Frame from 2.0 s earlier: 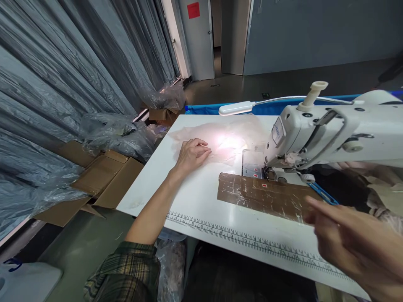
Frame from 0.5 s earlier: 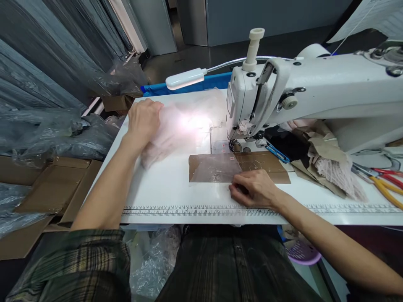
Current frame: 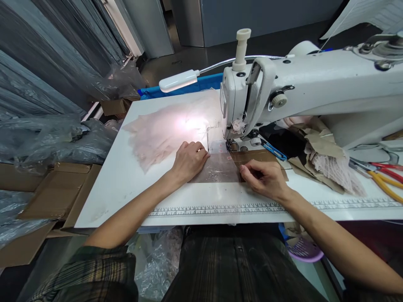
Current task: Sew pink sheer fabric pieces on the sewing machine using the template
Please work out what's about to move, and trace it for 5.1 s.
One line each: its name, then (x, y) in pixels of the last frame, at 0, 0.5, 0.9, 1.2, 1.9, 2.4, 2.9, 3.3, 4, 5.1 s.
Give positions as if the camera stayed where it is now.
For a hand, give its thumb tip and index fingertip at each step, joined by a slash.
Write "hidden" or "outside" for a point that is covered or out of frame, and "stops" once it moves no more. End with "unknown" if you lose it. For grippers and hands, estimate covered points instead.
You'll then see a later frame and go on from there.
pink sheer fabric piece: (222, 178) (227, 208) (213, 175) (215, 175) (214, 174) (206, 174) (212, 165) (214, 158) (213, 161) (221, 159)
left hand: (208, 153)/(204, 156) (238, 185)/(238, 185) (189, 152)/(194, 141) (216, 159)/(224, 164) (218, 157)/(219, 158) (216, 155)/(217, 155) (219, 145)/(218, 142) (220, 185)/(217, 182) (224, 125)/(223, 127) (222, 174)/(225, 171)
right hand: (243, 170)/(246, 180) (246, 205)/(220, 189) (239, 163)/(234, 148) (239, 160)/(235, 151) (225, 167)/(223, 161) (220, 179)/(226, 183) (227, 169)/(221, 159) (226, 170)/(221, 158) (228, 168)/(221, 154) (241, 172)/(231, 170)

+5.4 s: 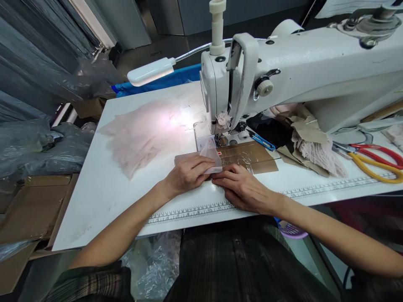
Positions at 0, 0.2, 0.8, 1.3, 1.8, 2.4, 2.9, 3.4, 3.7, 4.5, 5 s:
left hand: (213, 171)/(216, 169) (215, 182)/(217, 176) (214, 177)/(213, 176) (214, 180)/(214, 178) (214, 179)/(214, 177) (209, 189)/(212, 159) (211, 183)/(214, 157) (215, 165)/(214, 153) (213, 157)/(215, 144) (213, 158)/(214, 144) (206, 185)/(212, 182)
right hand: (226, 193)/(211, 187) (233, 175)/(217, 173) (231, 161)/(216, 153) (231, 162)/(215, 155) (233, 169)/(217, 166) (232, 171)/(216, 169) (232, 170)/(217, 168) (231, 169)/(217, 167) (229, 161)/(216, 157) stops

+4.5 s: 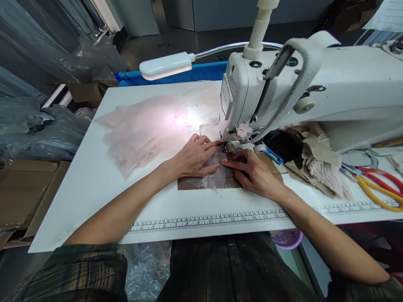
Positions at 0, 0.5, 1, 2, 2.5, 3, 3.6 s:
pink sheer fabric piece: (215, 168) (215, 165) (216, 165) (217, 159) (215, 158) (215, 154) (214, 150)
left hand: (219, 166)/(220, 150) (210, 195)/(216, 191) (216, 189)/(215, 188) (211, 198)/(217, 191) (211, 194)/(218, 183) (215, 189)/(220, 174) (217, 182)/(220, 164)

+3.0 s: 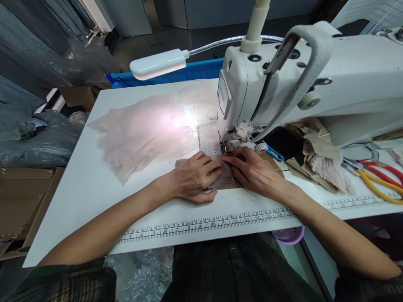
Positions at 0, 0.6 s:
left hand: (216, 190)/(220, 175) (218, 183)/(220, 165)

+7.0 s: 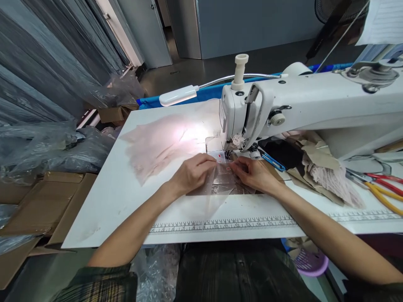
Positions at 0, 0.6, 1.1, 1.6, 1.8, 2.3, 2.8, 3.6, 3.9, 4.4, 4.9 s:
pink sheer fabric piece: (215, 180) (221, 179) (221, 178) (222, 176) (222, 175) (222, 175) (222, 175) (221, 177) (221, 178) (221, 181) (218, 177)
left hand: (206, 165)/(217, 165) (216, 172)/(219, 162) (225, 190)/(222, 188) (223, 185)/(224, 186) (221, 186)/(223, 187) (222, 188)/(225, 187) (222, 189)/(224, 189) (220, 174)/(221, 165) (220, 175)/(223, 166) (223, 175)/(224, 162) (223, 172)/(225, 159)
right hand: (232, 167)/(235, 174) (238, 180)/(237, 175) (240, 177)/(233, 177) (234, 174)/(223, 166) (233, 175)/(222, 167) (235, 174)/(223, 168) (241, 172)/(226, 170) (239, 182)/(226, 181) (238, 183)/(226, 182) (237, 181)/(226, 178) (238, 178)/(225, 173)

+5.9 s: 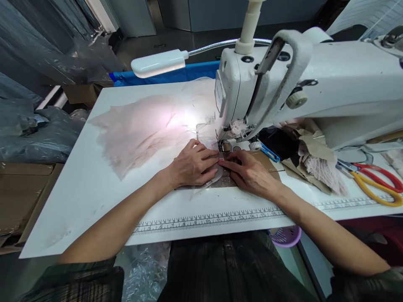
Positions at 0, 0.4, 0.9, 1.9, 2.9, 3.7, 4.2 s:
pink sheer fabric piece: (213, 163) (211, 160) (211, 156) (212, 153) (212, 157) (211, 150) (209, 146)
left hand: (216, 169)/(219, 163) (218, 167)/(218, 158) (214, 159)/(212, 157) (222, 169)/(221, 171) (220, 185)/(223, 180) (219, 181)/(219, 171) (218, 177)/(220, 162)
right hand: (231, 171)/(218, 164) (230, 168)/(218, 157) (242, 159)/(233, 152) (238, 159)/(228, 157) (233, 168)/(220, 162) (230, 165)/(221, 156) (231, 166)/(222, 158)

